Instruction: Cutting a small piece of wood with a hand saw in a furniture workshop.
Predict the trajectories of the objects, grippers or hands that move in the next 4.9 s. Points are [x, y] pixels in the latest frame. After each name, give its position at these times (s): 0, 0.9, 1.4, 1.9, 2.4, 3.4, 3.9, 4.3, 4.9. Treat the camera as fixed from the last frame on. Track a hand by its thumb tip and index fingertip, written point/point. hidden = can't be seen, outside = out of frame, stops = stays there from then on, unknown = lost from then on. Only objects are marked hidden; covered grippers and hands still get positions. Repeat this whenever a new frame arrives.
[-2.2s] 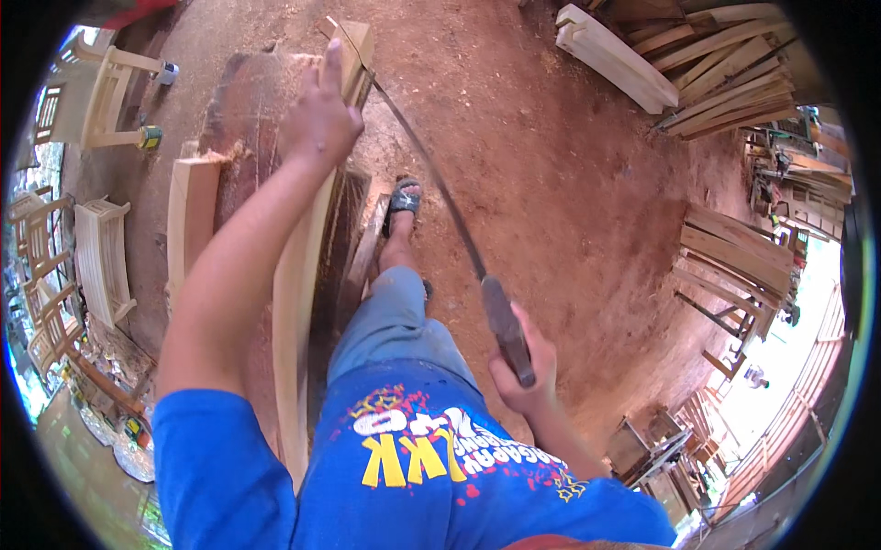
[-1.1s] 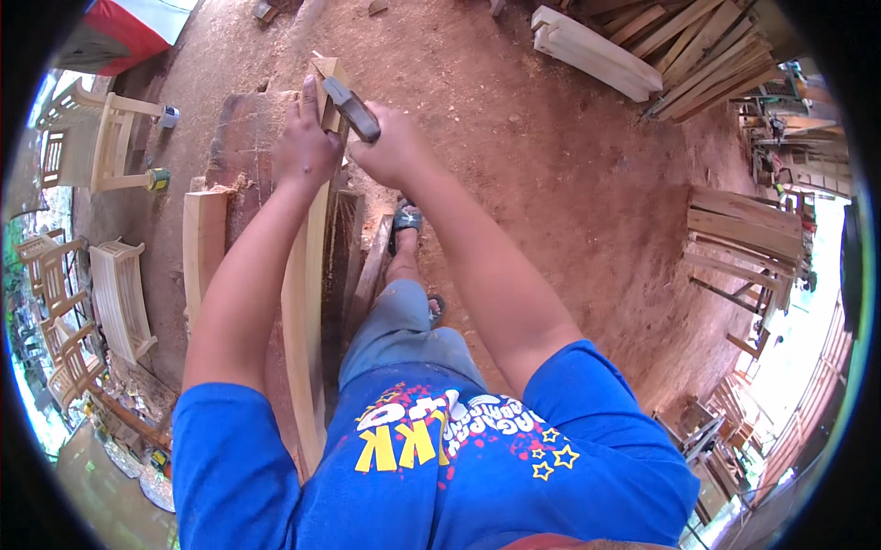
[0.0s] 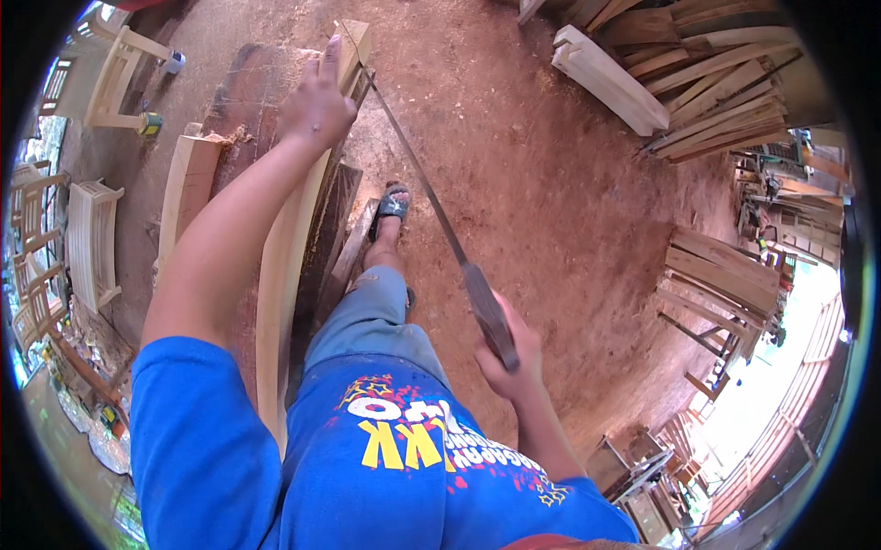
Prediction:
hand saw with dark wooden handle: [446, 228] [443, 214] [410, 150] [388, 75] [412, 89] [384, 73] [412, 86] [381, 91] [420, 197]
left hand: [336, 101]/[332, 41] [343, 104]/[341, 44] [342, 97]/[334, 39] [351, 101]/[347, 43] [376, 120]/[348, 72] [364, 111]/[341, 69] [381, 105]/[362, 67] [343, 101]/[322, 64] [338, 91]/[313, 60]
right hand: [478, 334]/[484, 281] [478, 323]/[482, 270] [431, 234]/[439, 181] [414, 155]/[417, 112] [436, 162]/[437, 123] [413, 147]/[414, 101] [426, 167]/[436, 125] [400, 159]/[412, 116] [447, 285]/[456, 234]

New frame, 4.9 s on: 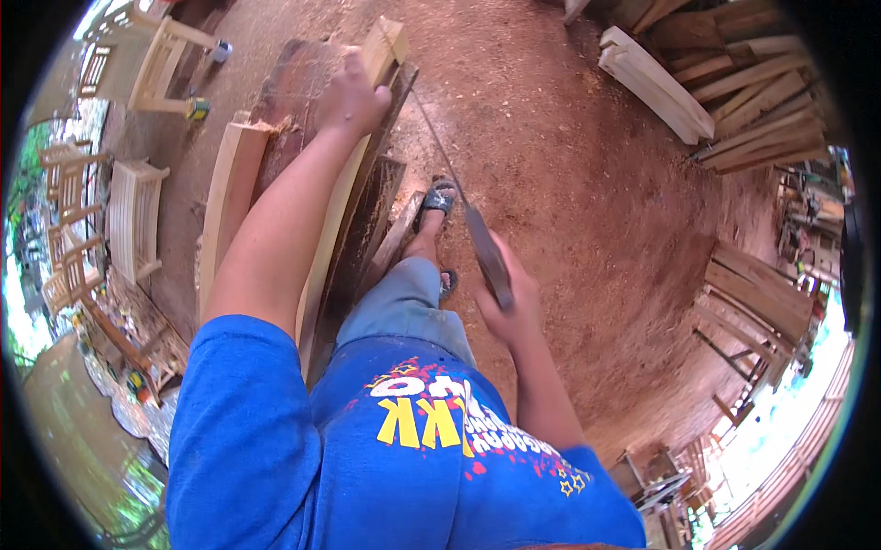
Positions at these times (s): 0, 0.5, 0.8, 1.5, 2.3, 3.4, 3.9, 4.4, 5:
hand saw with dark wooden handle: [460, 192] [413, 60] [464, 160] [453, 10] [415, 23] [417, 30] [415, 58] [404, 52] [408, 58]
left hand: [383, 85]/[358, 55] [392, 91]/[364, 50] [384, 85]/[360, 37] [393, 100]/[369, 53] [406, 117]/[381, 79] [375, 71]/[382, 85] [372, 51]/[365, 68] [365, 56]/[356, 77] [367, 57]/[357, 79]
right hand: [481, 280]/[494, 230] [438, 135]/[440, 100] [476, 252]/[489, 204] [482, 95]/[489, 47] [449, 16]/[451, 45] [449, 38]/[443, 44] [451, 167]/[464, 107] [435, 162]/[441, 106] [438, 168]/[445, 106]

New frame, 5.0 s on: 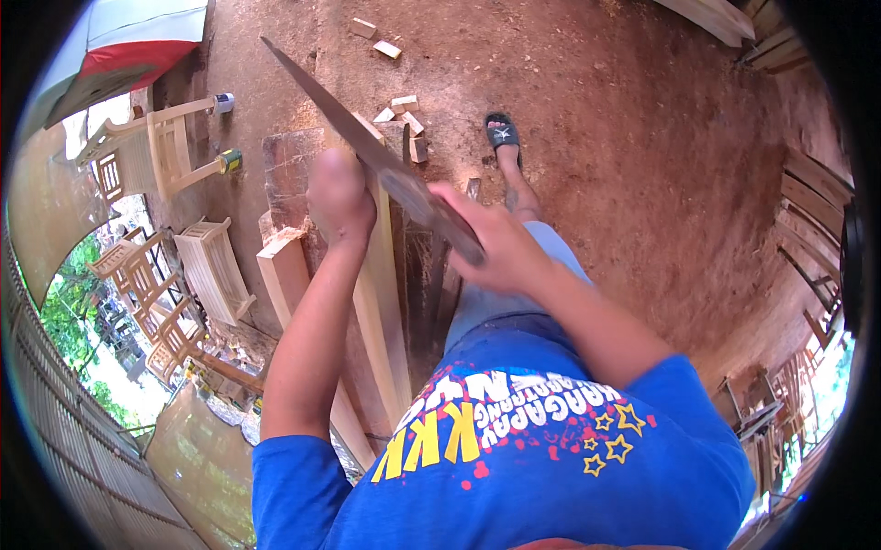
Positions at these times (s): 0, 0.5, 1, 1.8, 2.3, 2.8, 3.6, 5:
hand saw with dark wooden handle: [369, 147] [359, 134] [374, 155] [355, 122] [371, 156] [354, 136] [356, 122] [360, 49]
left hand: [332, 151]/[340, 166] [333, 151]/[341, 164] [334, 153]/[343, 165] [337, 152]/[344, 164] [335, 157]/[344, 167] [337, 152]/[345, 165] [339, 152]/[346, 162] [372, 166]/[366, 159]
right hand: [450, 255]/[432, 185] [438, 234]/[419, 174] [446, 254]/[429, 187] [431, 227]/[414, 166] [447, 257]/[428, 189] [436, 247]/[417, 175] [425, 225]/[411, 158] [378, 46]/[382, 50]

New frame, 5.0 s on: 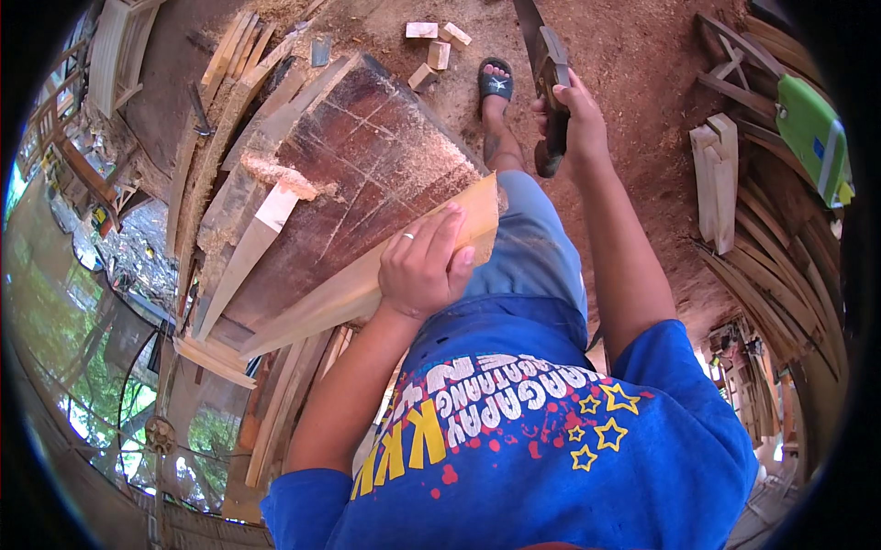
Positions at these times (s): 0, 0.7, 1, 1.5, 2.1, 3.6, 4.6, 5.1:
hand saw with dark wooden handle: [540, 48] [493, 248] [487, 277] [493, 234] [488, 231] [499, 207] [478, 243] [496, 209]
left hand: [470, 245]/[459, 208] [466, 176]/[457, 158] [476, 169]/[462, 149] [463, 167]/[452, 155] [446, 171]/[459, 162] [466, 176]/[451, 175] stops
right hand: [561, 86]/[549, 69] [463, 307]/[507, 277] [453, 342]/[490, 309] [454, 323]/[490, 280] [451, 317]/[494, 280] [454, 304]/[493, 254] [456, 340]/[482, 287] [460, 313]/[492, 261]

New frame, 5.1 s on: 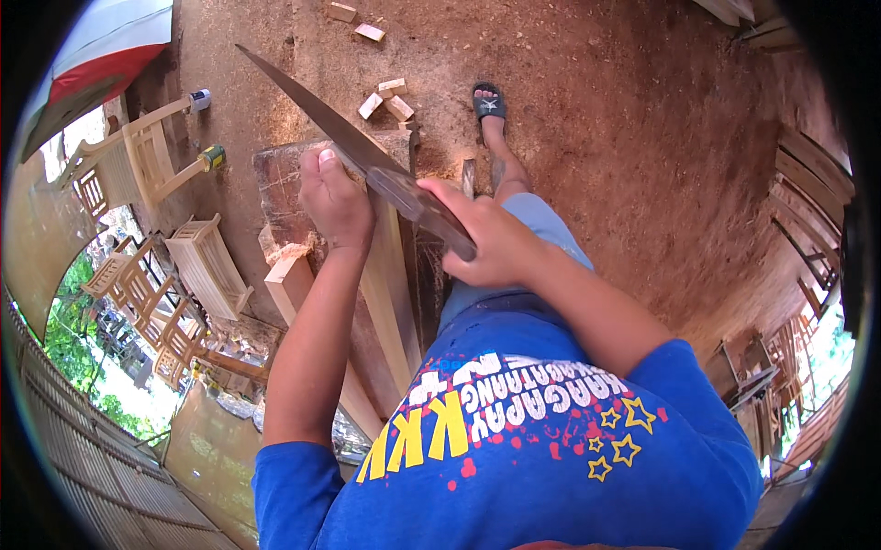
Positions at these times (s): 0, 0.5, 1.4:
hand saw with dark wooden handle: [358, 148] [355, 146] outside
left hand: [323, 152]/[336, 159] [328, 143]/[338, 146] [324, 238]/[340, 228]
right hand: [453, 262]/[428, 188] [434, 243]/[416, 177] outside

